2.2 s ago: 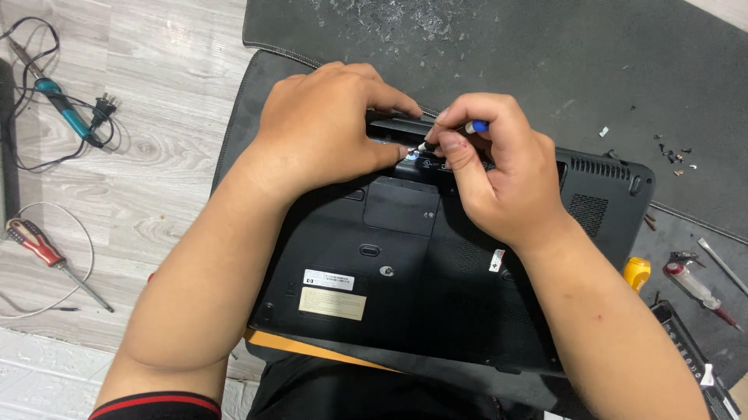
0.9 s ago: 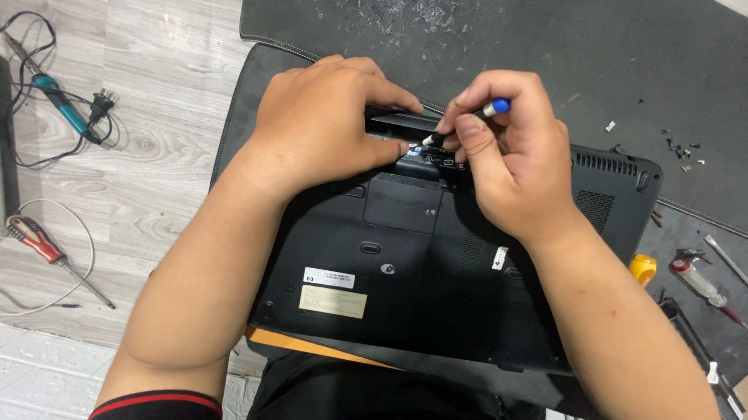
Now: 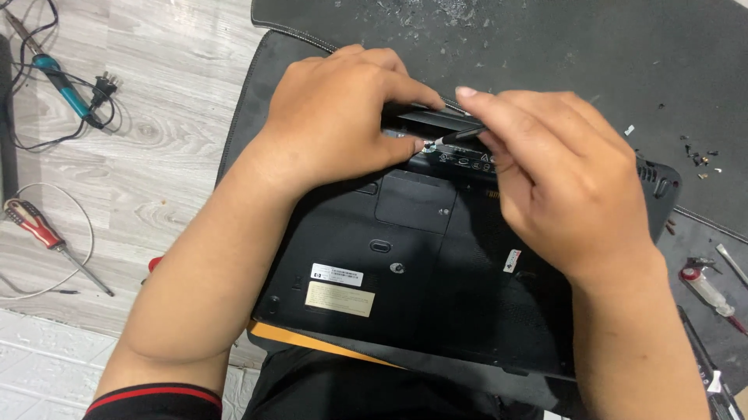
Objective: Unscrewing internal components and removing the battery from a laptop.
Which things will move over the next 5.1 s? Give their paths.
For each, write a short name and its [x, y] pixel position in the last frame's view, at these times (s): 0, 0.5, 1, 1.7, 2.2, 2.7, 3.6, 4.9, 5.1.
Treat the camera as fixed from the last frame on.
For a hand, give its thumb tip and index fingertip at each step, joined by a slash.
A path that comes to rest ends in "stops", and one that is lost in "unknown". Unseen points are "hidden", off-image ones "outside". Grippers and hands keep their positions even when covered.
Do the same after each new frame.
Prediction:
black precision screwdriver with blue cap: [465, 134] [492, 110] [487, 114] [481, 112] [480, 112] [496, 108] [728, 338] [653, 263] [649, 263]
left hand: [405, 140]/[425, 106] [394, 133]/[431, 106] [400, 134]/[429, 108] [405, 136]/[428, 103] [413, 134]/[412, 128] [409, 119]/[405, 123] [405, 132]/[394, 134] [514, 110]/[506, 113] [527, 97]/[524, 97]
right hand: [498, 132]/[465, 94] [517, 104]/[511, 75] [516, 112]/[498, 87] [507, 104]/[489, 77] [502, 104]/[486, 83] [527, 102]/[516, 71] outside [696, 266]/[715, 232] [690, 263]/[710, 231]

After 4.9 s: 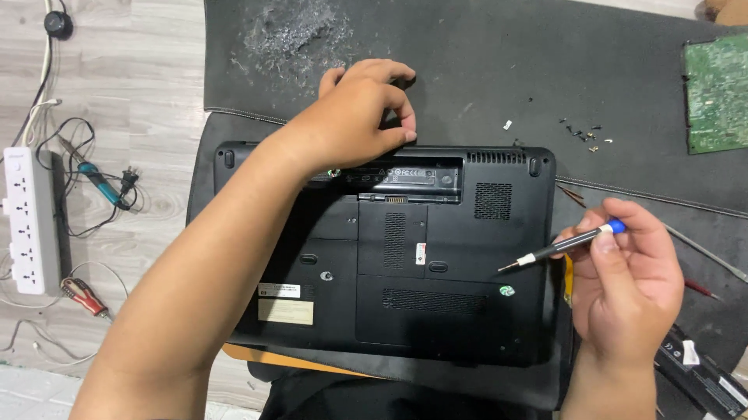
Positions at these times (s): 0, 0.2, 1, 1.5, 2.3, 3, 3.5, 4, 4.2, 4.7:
black precision screwdriver with blue cap: [567, 245] [565, 246] [562, 204] [475, 166] [475, 169] [471, 172] [469, 175] [458, 189] [462, 190] [455, 192]
left hand: [403, 137]/[398, 141] [398, 126]/[399, 126] [404, 174]/[408, 161] [412, 181]/[412, 170] stops
right hand: [603, 240]/[613, 204] [599, 239]/[610, 204] [593, 199]/[614, 173] [498, 165]/[503, 151] [497, 168]/[501, 153] [491, 169]/[495, 160] [491, 170]/[491, 164] [484, 191]/[460, 196] [488, 191]/[465, 197] [479, 194]/[459, 200]

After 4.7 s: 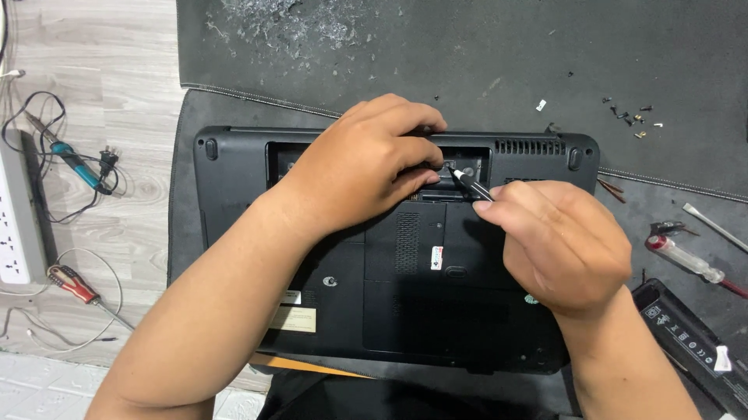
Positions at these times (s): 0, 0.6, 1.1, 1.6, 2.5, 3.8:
black precision screwdriver with blue cap: [482, 192] [473, 213] [491, 206] [490, 207] [491, 205] [493, 201]
right hand: [509, 195]/[487, 204] [489, 249]/[477, 234] [523, 216]/[506, 232] [520, 216]/[503, 230] [519, 215]/[503, 223] [526, 210]/[504, 216]

